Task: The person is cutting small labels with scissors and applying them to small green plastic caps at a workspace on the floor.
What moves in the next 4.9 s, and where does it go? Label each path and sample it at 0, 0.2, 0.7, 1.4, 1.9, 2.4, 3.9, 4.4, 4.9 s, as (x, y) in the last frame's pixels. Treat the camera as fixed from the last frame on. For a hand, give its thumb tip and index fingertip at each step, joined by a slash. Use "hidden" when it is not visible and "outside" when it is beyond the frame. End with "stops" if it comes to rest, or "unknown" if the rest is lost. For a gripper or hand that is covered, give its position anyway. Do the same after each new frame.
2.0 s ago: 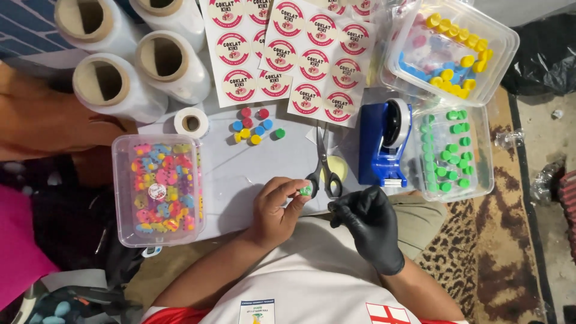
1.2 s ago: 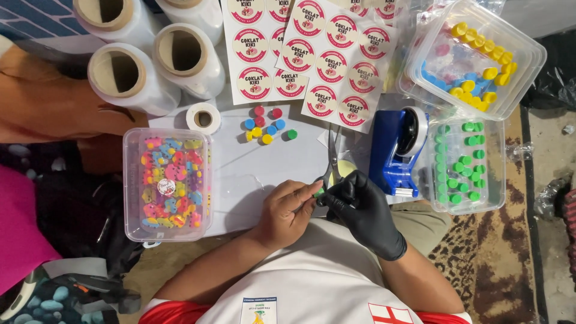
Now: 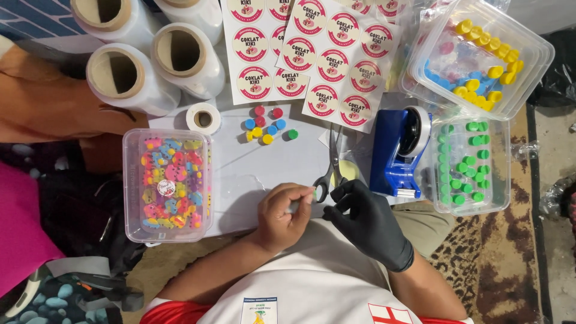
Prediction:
small green plastic cap: (314, 193) (307, 187) (310, 197) (310, 198) (310, 196) (309, 193) hidden (280, 132) (280, 132)
left hand: (309, 196)/(311, 189) (304, 191)/(301, 184) (307, 197)/(291, 188) (304, 197)/(292, 188) (321, 203)/(312, 198) (304, 191)/(306, 206) (305, 222)/(294, 218) (321, 252)/(303, 253) (309, 276)/(288, 280)
right hand: (329, 211)/(336, 199) (329, 209)/(334, 204) (313, 202)/(312, 193) (306, 202)/(306, 191) (313, 199)/(314, 191) (308, 196)/(308, 183) (281, 151)/(273, 135) (284, 182)/(279, 172) (251, 200)/(245, 184)

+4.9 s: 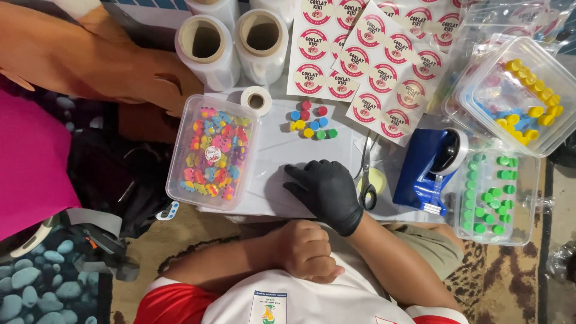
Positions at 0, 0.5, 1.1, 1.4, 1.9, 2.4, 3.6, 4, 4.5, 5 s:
black-handled scissors: (365, 170) (365, 170) (365, 170) (365, 170) (365, 170) (378, 167) (369, 197) (378, 200) (358, 209) (356, 206)
clear plastic seal strip: (281, 175) (314, 172) (338, 185) (341, 181) (335, 177) (339, 169) (340, 163) (342, 163) (351, 155) (355, 154)
left hand: (344, 262)/(323, 263) (316, 219)/(303, 209) (317, 173)/(328, 172) (331, 178)/(340, 179) (318, 169)/(327, 168) (318, 166)/(331, 163) (320, 164)/(330, 161) (320, 162)/(331, 161) (329, 155)/(340, 153) (329, 155)/(341, 150)
right hand: (291, 185)/(288, 169) (334, 180)/(334, 172) (352, 190)/(360, 176) (342, 189)/(352, 159) (377, 184)/(380, 176) (364, 188)/(382, 192) (383, 219)/(382, 217) (384, 227)/(376, 219) (358, 250)/(357, 229) (359, 248)/(355, 226)

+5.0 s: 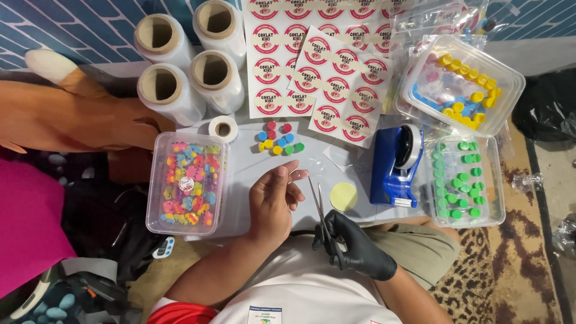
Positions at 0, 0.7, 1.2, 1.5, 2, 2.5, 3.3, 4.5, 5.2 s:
black-handled scissors: (321, 217) (320, 214) (319, 209) (319, 207) (317, 205) (310, 209) (339, 198) (334, 175) (338, 176)
clear plastic seal strip: (308, 168) (306, 171) (305, 172) (304, 172) (301, 171) (285, 172) (300, 177) (299, 183) (316, 191)
left hand: (282, 172)/(295, 167) (292, 177)/(304, 173) (295, 178)/(307, 172) (297, 179)/(307, 172) (292, 177)/(303, 170) (278, 177)/(288, 171) (294, 180)/(304, 180) (288, 183)/(305, 179) (307, 194)/(318, 200)
right hand: (325, 257)/(325, 237) (323, 242)/(327, 233) (323, 248)/(327, 229) (321, 235)/(326, 229) (321, 227)/(324, 231) (314, 230)/(325, 232) (333, 220)/(342, 220) (327, 198)/(330, 195) (323, 192)/(333, 181)

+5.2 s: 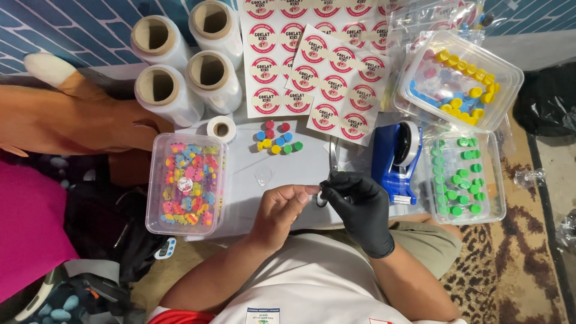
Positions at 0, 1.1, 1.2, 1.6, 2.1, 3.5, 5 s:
small green plastic cap: hidden hidden hidden (487, 164) (480, 169) (329, 195) (322, 197)
left hand: (305, 193)/(316, 199) (311, 188)/(314, 190) (317, 191)/(318, 192) (316, 191)/(317, 192) (314, 190)/(314, 191) (308, 183)/(312, 188) (302, 182)/(305, 188)
right hand: (321, 191)/(332, 180) (492, 174)/(503, 160) (517, 161)/(520, 149) (481, 165)/(489, 160) (473, 172)/(480, 169) (325, 199)/(329, 187) (321, 200)/(326, 195)

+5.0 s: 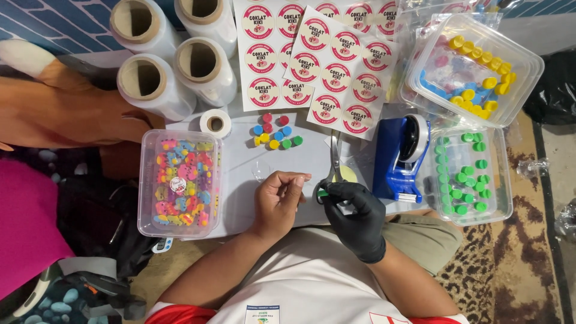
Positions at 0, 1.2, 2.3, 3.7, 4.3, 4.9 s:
small green plastic cap: (322, 193) (313, 186) (314, 184) (320, 185) stops
clear plastic seal strip: (307, 177) (309, 186) (312, 184) (318, 186) stops
left hand: (301, 177)/(305, 182) (309, 193)/(301, 169) (310, 192)/(297, 171) (315, 191)/(313, 189) (316, 194)/(322, 192) (317, 193)/(323, 191)
right hand: (321, 196)/(327, 191) (312, 189)/(322, 165) (317, 190)/(326, 170) (317, 190)/(331, 181) (323, 188)/(332, 180) (320, 191)/(329, 176)

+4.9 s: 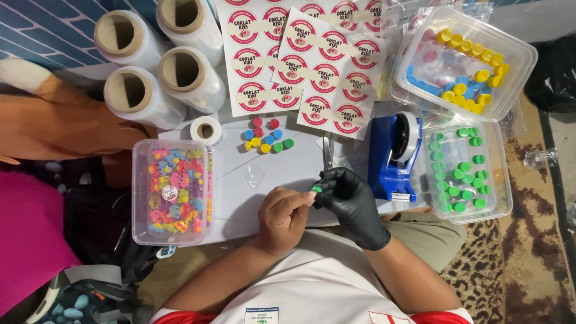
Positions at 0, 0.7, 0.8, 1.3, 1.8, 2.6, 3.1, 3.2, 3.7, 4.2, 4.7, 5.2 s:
small green plastic cap: (316, 189) (319, 188) (318, 189) (319, 188) (320, 186) (310, 189) (317, 188) (318, 189) (316, 191) (304, 187) stops
left hand: (311, 198)/(316, 196) (311, 201)/(305, 196) (310, 197)/(305, 198) (301, 197)/(301, 197) (310, 195)/(308, 198) (302, 193)/(304, 198) (297, 203)/(301, 201) (301, 201)/(300, 195) (312, 197)/(307, 190) (301, 189)/(299, 186) (297, 190)/(296, 190) (303, 190)/(299, 191)
right hand: (316, 194)/(325, 179) (317, 191)/(331, 176) (316, 191)/(331, 176) (318, 190)/(332, 177) (317, 188)/(334, 180) (309, 192)/(318, 189) (313, 193)/(326, 184) (317, 192)/(329, 180) (315, 196)/(330, 180) (326, 188)/(331, 166) (310, 193)/(312, 186) (310, 191)/(312, 198)

